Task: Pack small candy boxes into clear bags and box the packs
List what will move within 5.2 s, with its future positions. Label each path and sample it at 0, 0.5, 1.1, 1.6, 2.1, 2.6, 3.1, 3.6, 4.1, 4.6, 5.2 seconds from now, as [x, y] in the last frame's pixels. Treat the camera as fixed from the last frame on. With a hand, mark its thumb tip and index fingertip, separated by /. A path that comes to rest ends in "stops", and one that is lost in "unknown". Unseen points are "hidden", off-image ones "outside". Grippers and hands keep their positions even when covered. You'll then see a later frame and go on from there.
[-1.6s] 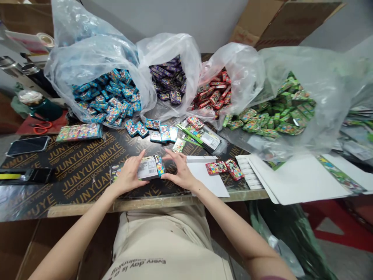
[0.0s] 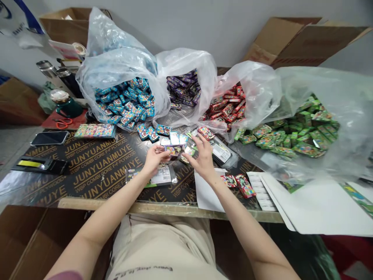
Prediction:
purple candy box: [188, 153] [186, 162] [175, 174] hidden hidden hidden hidden hidden hidden hidden hidden
red candy box: [206, 132] [206, 132] [206, 132] [204, 131] [173, 171] [178, 175] hidden hidden hidden hidden hidden
green candy box: [187, 155] [187, 155] [187, 155] [187, 155] [187, 155] [187, 155] [187, 155] [178, 169] [177, 174] [165, 170] [175, 178]
left hand: [174, 152]/[165, 150] [171, 183]/[168, 161] [162, 188]/[162, 157] [163, 188]/[164, 163] [178, 171]/[175, 177] [158, 192]/[162, 163] [160, 189]/[159, 157] [171, 174]/[169, 170] [166, 175]/[163, 169] [171, 175]/[167, 170] [154, 191]/[158, 163]
right hand: [181, 155]/[188, 139] [184, 168]/[191, 151] [175, 190]/[181, 160] [204, 137]/[206, 132] [175, 185]/[180, 152] [180, 185]/[179, 165] [176, 182]/[179, 159] [178, 179]/[186, 145] [180, 188]/[180, 164] [179, 174]/[188, 152] [176, 188]/[177, 168]

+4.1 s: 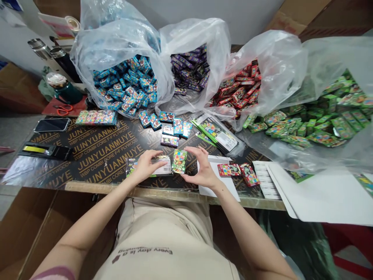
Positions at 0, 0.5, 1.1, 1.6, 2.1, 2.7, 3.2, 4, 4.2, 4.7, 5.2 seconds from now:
clear bag with printed card: [149, 166] [151, 167] [150, 166] [166, 154] [172, 168] [175, 170] [178, 172] [176, 172] stops
green candy box: [180, 161] [168, 158] [178, 166] hidden hidden hidden hidden hidden hidden hidden hidden
left hand: [168, 162]/[166, 156] [174, 162]/[169, 157] [156, 178]/[160, 150] [174, 163]/[159, 138] [166, 144]/[169, 145] [176, 149]/[172, 146] [175, 154]/[180, 156] [175, 155]/[183, 155] [175, 155]/[183, 156] [174, 155]/[182, 156] [174, 154]/[175, 155]
right hand: [182, 175]/[184, 151] [182, 161]/[192, 139] [179, 175]/[180, 155] [187, 146]/[203, 130] [190, 144]/[192, 137] [185, 149]/[184, 148] [200, 156]/[191, 148] [219, 159]/[216, 161] [223, 156]/[219, 157] [220, 159]/[220, 160] [198, 151]/[202, 141]

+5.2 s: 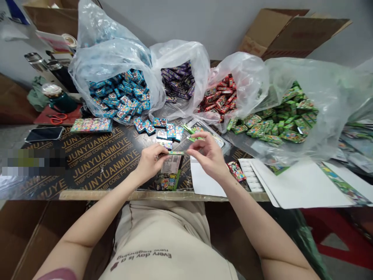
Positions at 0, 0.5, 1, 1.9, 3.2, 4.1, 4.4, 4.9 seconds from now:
clear bag with printed card: [170, 171] [163, 173] [159, 164] [165, 156] [149, 167] [138, 165] [135, 164] [131, 162]
white sticker sheet: [208, 177] [208, 177] [208, 177] [208, 177] [201, 174] stops
left hand: [168, 154]/[170, 155] [172, 155]/[167, 159] [146, 152]/[148, 149] [153, 148]/[152, 140] [157, 150]/[155, 151] [156, 153]/[156, 155] [156, 153]/[156, 154] [153, 155]/[157, 154]
right hand: [189, 150]/[192, 141] [171, 152]/[167, 137] [192, 147]/[191, 145] [217, 162]/[216, 162] [217, 164]/[213, 167] [161, 153]/[164, 142] [158, 151]/[164, 141] [164, 151]/[162, 145]

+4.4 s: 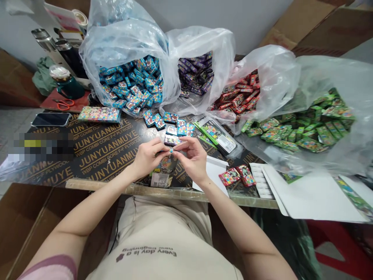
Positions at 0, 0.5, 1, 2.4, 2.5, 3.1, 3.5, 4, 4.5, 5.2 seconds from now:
clear bag with printed card: [163, 169] [162, 167] [161, 168] [96, 114] [100, 114] [101, 108] stops
clear bag with printed card: hidden [219, 135] [219, 135] [219, 135] [219, 135] [220, 135] [183, 132] [178, 175] [181, 184] [176, 160]
left hand: [169, 151]/[169, 152] [166, 153]/[170, 152] [163, 151]/[162, 152] [109, 123]/[113, 116] [110, 125]/[112, 117] [125, 124]/[122, 112] [184, 147]/[174, 123] [176, 167]/[185, 163] [181, 172]/[184, 169] [171, 153]/[166, 162]
right hand: [173, 149]/[180, 139] [179, 150]/[178, 143] [161, 150]/[167, 152] [201, 150]/[200, 151] [206, 149]/[205, 151] [215, 141]/[217, 137] [194, 148]/[188, 138] [190, 151]/[191, 150] [181, 165]/[178, 149] [179, 172]/[173, 162]

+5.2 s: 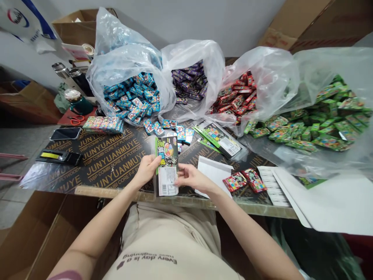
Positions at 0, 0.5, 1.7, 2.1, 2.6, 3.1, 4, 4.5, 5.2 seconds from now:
clear bag with printed card: [167, 165] [176, 164] [170, 173] [171, 176] [169, 175] [146, 155] [141, 158] stops
white sticker sheet: [213, 177] [213, 177] [213, 177] [213, 177] [213, 177] [212, 177] [202, 175] [199, 168] [198, 186]
left hand: [165, 158]/[162, 167] [169, 167]/[169, 163] [169, 158]/[172, 154] [169, 166]/[169, 164] [166, 167]/[164, 169] [130, 147]/[127, 143] [190, 172]/[190, 175] [191, 181]/[187, 173] [186, 175]/[182, 177]
right hand: [173, 176]/[169, 167] [179, 170]/[176, 165] [181, 158]/[179, 154] [181, 163]/[178, 159] [183, 167]/[178, 162] [209, 164]/[209, 152] [228, 184]/[227, 169] [211, 186]/[209, 179] [210, 183]/[208, 186]

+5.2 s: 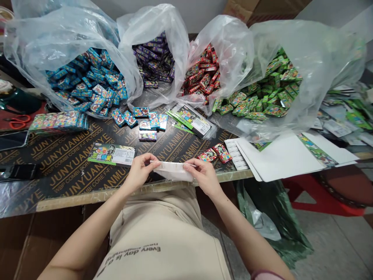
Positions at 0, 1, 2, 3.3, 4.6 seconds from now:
clear bag with printed card: [112, 154] [112, 154] [114, 155] [111, 164] [113, 167]
white sticker sheet: [174, 170] [171, 169] [200, 158] stops
blue candy box: [154, 121] [154, 121] [154, 121] [145, 160] hidden
left hand: [161, 162]/[158, 164] [163, 155]/[158, 157] [129, 171]/[132, 144] [134, 171]/[130, 145] [133, 171]/[130, 151]
right hand: [184, 165]/[183, 167] [196, 159]/[203, 147] [159, 137]/[163, 124] [149, 169]/[140, 151] [151, 143]/[152, 134]

